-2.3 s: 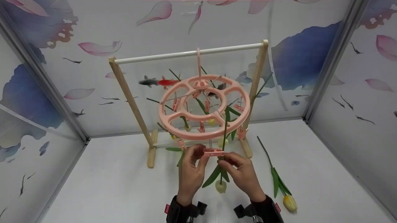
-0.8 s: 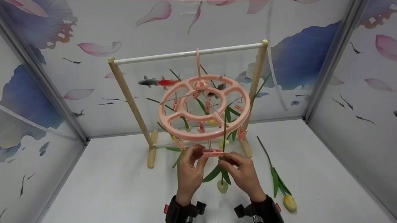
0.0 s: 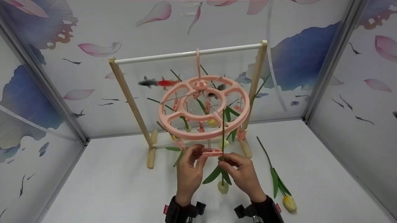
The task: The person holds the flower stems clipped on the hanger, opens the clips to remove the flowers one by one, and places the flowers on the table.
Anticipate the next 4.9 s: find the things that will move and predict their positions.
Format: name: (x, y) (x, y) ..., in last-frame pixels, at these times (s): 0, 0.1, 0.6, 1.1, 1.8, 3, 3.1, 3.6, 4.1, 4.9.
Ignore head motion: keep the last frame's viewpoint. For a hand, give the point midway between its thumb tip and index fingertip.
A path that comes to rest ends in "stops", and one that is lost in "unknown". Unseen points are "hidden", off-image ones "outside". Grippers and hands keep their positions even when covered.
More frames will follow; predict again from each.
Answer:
white tulip with straight stem: (223, 160) (223, 160) (223, 160) (224, 160) (225, 160) (234, 160) (236, 160) (245, 159) (258, 158) (273, 157)
left hand: (209, 150) (209, 150) (209, 149) (207, 148) (204, 146) (201, 144) (202, 145) (203, 146) (205, 146) (209, 152)
right hand: (221, 160) (221, 160) (221, 161) (223, 161) (224, 161) (233, 162) (235, 162) (244, 160) (256, 158) (271, 157)

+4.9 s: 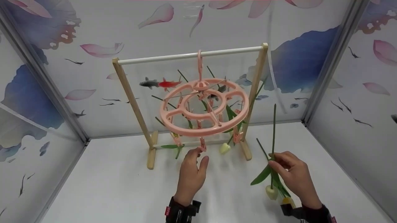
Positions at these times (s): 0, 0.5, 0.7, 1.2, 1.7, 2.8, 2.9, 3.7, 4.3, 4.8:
white tulip with straight stem: (273, 159) (273, 158) (272, 159) (269, 161) (267, 162) (262, 168) (262, 168) (260, 172) stops
left hand: (209, 152) (212, 155) (213, 156) (219, 159) (223, 161) (225, 163) (225, 164) (227, 167) stops
right hand: (271, 159) (272, 158) (272, 158) (271, 159) (271, 164) (264, 170) (264, 171) (261, 174) stops

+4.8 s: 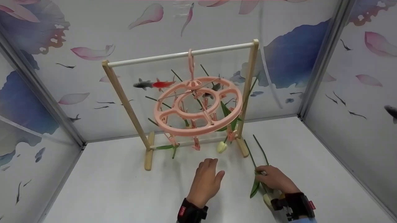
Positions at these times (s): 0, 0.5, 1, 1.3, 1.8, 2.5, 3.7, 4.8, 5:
white tulip with curved stem: (174, 147) (174, 147) (174, 147) (174, 147) (174, 147) (174, 147) (174, 147) (205, 156) (206, 157)
left hand: (223, 166) (212, 164) (192, 161) (184, 158) (177, 154) (178, 148) (183, 145) (198, 143) (199, 144)
right hand: (257, 173) (256, 169) (253, 169) (253, 166) (252, 164) (244, 165) (201, 154) (204, 153) (206, 157)

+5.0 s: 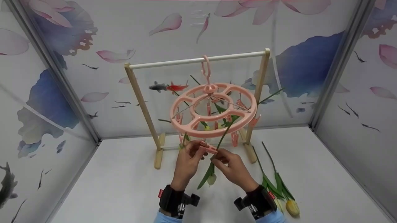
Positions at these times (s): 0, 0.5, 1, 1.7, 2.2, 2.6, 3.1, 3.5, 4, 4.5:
white tulip with curved stem: (214, 158) (217, 159) (219, 159) (222, 160) stops
left hand: (208, 144) (210, 147) (209, 149) (209, 151) (210, 151) stops
right hand: (214, 158) (216, 161) (219, 162) (223, 161) stops

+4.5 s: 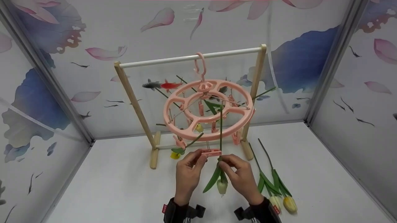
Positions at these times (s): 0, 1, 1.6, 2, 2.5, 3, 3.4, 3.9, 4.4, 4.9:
white tulip with curved stem: (220, 159) (221, 159) (221, 159) (222, 159) (222, 159) (222, 159) (223, 160) (226, 160) (231, 159) (236, 157)
left hand: (209, 152) (210, 153) (210, 153) (209, 153) (209, 153) (208, 152) (206, 151) (204, 149) (201, 147) (199, 146)
right hand: (221, 161) (221, 160) (221, 161) (223, 160) (223, 162) (223, 162) (225, 162) (228, 162) (233, 161) (239, 160)

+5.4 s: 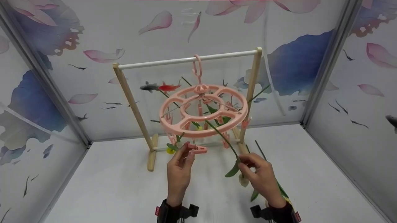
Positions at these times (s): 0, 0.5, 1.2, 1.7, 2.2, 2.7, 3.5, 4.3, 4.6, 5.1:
white tulip with curved stem: (238, 159) (242, 159) (249, 160) (253, 159) (255, 159) (256, 161) (255, 166) (252, 170) (251, 172) (250, 174)
left hand: (194, 147) (191, 146) (194, 147) (198, 150) (202, 154) (203, 155) (203, 155) (209, 158) (213, 160) (216, 162)
right hand: (240, 161) (244, 161) (250, 162) (252, 161) (254, 162) (255, 164) (256, 169) (254, 174) (253, 175) (253, 177)

